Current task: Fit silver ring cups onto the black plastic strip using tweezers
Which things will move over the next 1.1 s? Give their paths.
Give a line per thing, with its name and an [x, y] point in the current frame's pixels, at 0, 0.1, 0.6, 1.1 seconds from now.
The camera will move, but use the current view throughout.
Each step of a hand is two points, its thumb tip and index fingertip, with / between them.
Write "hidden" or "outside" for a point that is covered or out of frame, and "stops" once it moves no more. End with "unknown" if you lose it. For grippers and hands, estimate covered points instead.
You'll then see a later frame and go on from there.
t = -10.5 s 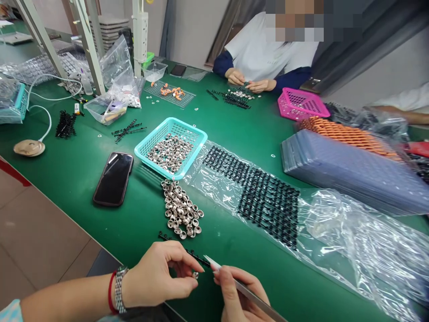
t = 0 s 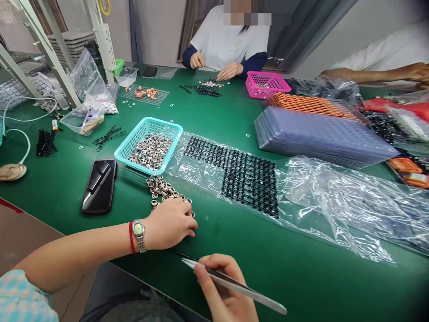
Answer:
metal tweezers: [233, 285] [232, 277] [222, 272] [218, 269]
black plastic strip: [188, 257] [188, 257] [179, 251] [177, 251]
left hand: [194, 231]/[190, 232] [193, 232]/[190, 233] [170, 253]/[177, 258] [170, 255]/[177, 262]
right hand: [198, 259]/[200, 266] [198, 259]/[201, 264] [189, 249]/[193, 261] [186, 249]/[190, 261]

